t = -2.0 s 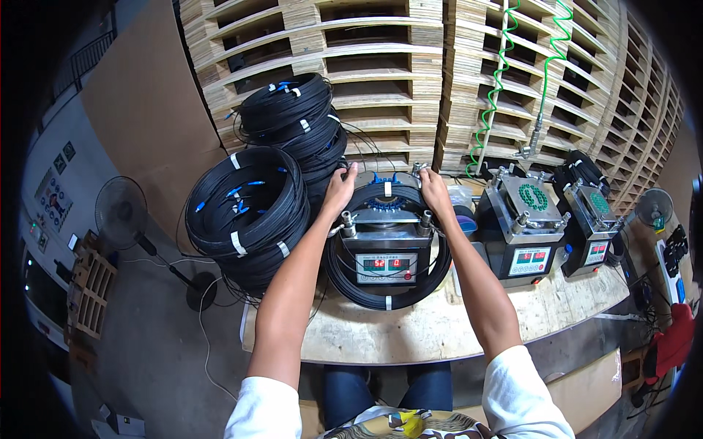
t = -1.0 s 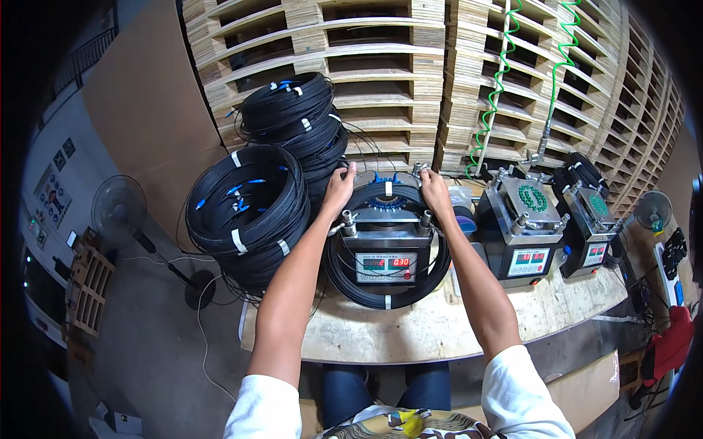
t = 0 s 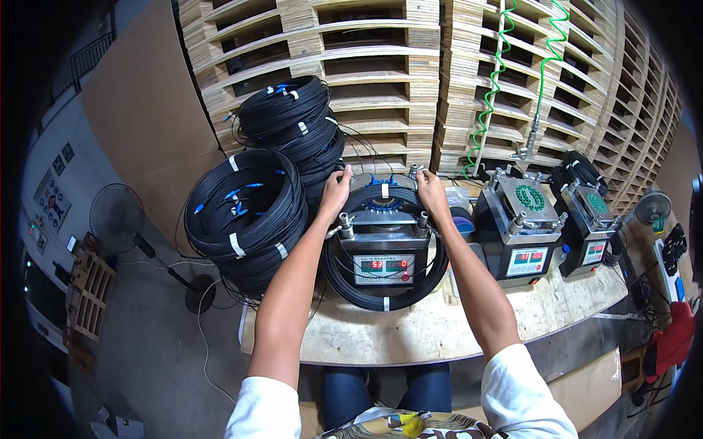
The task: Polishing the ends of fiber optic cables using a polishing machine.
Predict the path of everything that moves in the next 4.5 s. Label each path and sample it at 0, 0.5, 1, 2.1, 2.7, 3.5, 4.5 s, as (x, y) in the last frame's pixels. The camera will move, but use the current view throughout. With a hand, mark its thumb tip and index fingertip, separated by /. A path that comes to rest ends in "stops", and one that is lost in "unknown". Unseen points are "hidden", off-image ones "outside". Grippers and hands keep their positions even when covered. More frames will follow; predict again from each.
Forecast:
left hand: (351, 166)/(346, 174) (352, 166)/(346, 175) (353, 166)/(346, 174) (345, 169)/(346, 181) (341, 169)/(340, 178) (348, 162)/(352, 167) (341, 234)/(336, 228)
right hand: (421, 170)/(422, 173) (421, 170)/(422, 173) (423, 173)/(423, 174) (423, 166)/(418, 161) (403, 163)/(413, 157) (435, 174)/(435, 170) (436, 173)/(436, 169)

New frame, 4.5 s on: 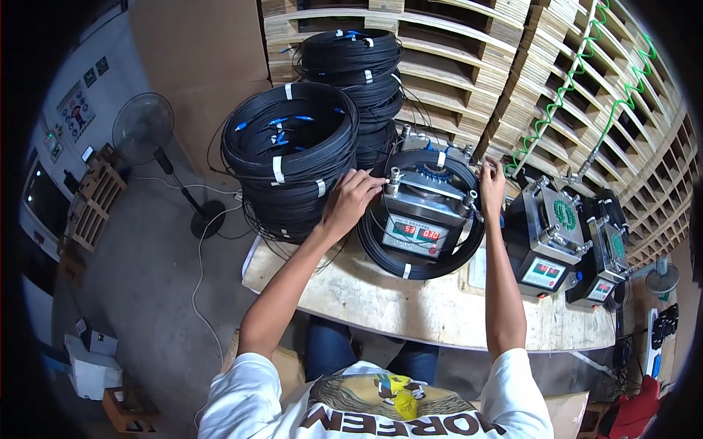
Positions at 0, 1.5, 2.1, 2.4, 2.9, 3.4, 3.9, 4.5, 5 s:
left hand: (388, 189)/(384, 181) (409, 191)/(385, 155) (409, 193)/(386, 158) unknown
right hand: (489, 161)/(489, 157) (471, 213)/(478, 215) (455, 147)/(459, 146) (449, 157)/(451, 156) (446, 151)/(450, 151) (455, 155)/(461, 153) (458, 155)/(465, 154) (454, 155)/(460, 150) (445, 155)/(450, 150)

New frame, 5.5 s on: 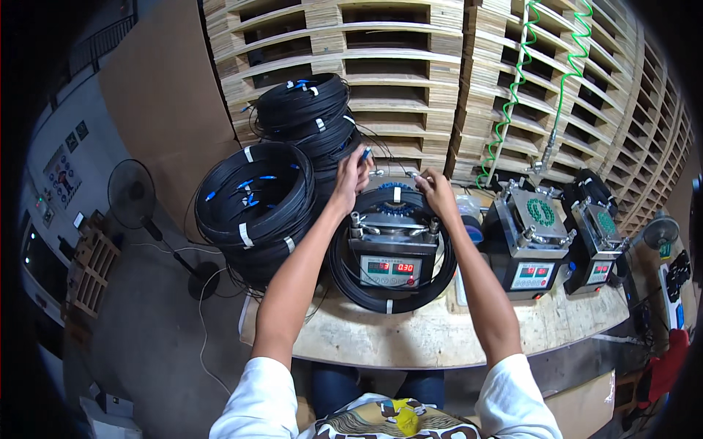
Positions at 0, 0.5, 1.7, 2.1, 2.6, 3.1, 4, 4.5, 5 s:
black fiber optic cable coil: (392, 250) (386, 248) (397, 245) (397, 247) (391, 251) (391, 251) (389, 287) (372, 360) (370, 363)
left hand: (366, 146)/(373, 165) (366, 160)/(364, 185) (355, 158)/(360, 182) (359, 164)/(374, 166) (346, 168)/(352, 161) (390, 211)/(364, 174) (390, 237)/(367, 225) (361, 320)/(358, 310) (357, 323)/(357, 307)
right hand: (418, 177)/(423, 181) (426, 176)/(432, 181) (444, 186)/(437, 185) (441, 179)/(432, 174) (446, 158)/(446, 147) (414, 213)/(426, 193) (433, 238)/(433, 225) (402, 323)/(408, 312) (401, 319)/(401, 309)

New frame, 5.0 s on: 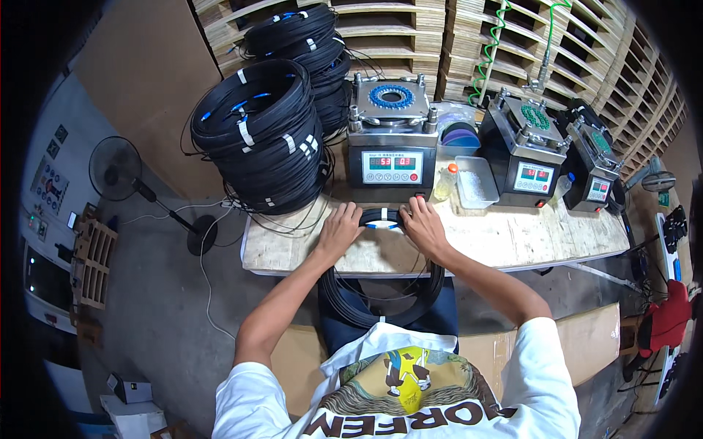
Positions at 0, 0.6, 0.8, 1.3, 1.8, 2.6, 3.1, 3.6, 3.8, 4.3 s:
square metal polishing fixture plate with blue ring: (391, 98) (391, 98) (391, 98) (391, 98) (391, 98) (393, 85) (369, 73) (356, 74) stops
left hand: (365, 229)/(364, 211) (374, 221)/(362, 212) (374, 223)/(361, 212) (366, 226)/(362, 208) (344, 124)/(344, 122) (385, 111)/(374, 98) (362, 94)/(354, 99) (355, 97)/(349, 108) (352, 96)/(348, 107) (350, 101)/(349, 107)
right hand: (410, 221)/(410, 210) (409, 215)/(409, 210) (408, 217)/(408, 211) (408, 218)/(408, 211) (438, 125)/(431, 131) (424, 71)/(427, 80) (375, 43)/(379, 52) (354, 49)/(366, 56) (357, 54)/(366, 59) (445, 90)/(440, 96)

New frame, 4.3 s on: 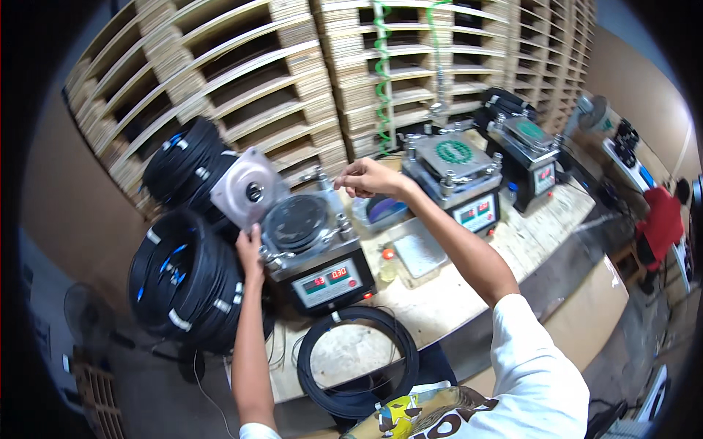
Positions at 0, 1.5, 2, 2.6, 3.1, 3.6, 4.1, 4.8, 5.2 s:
metal spray gun with green coiled hose: (439, 106) (327, 185) (325, 200) (321, 223) (299, 235) (287, 222) (328, 208) (247, 205) (285, 173)
right hand: (345, 180)/(343, 188) (328, 185)/(316, 171) (331, 189)/(328, 181) (327, 211)/(325, 203) (306, 219)/(305, 211) (292, 205)/(293, 201) (330, 193)/(332, 185) (260, 179)/(264, 167) (293, 156)/(296, 148)

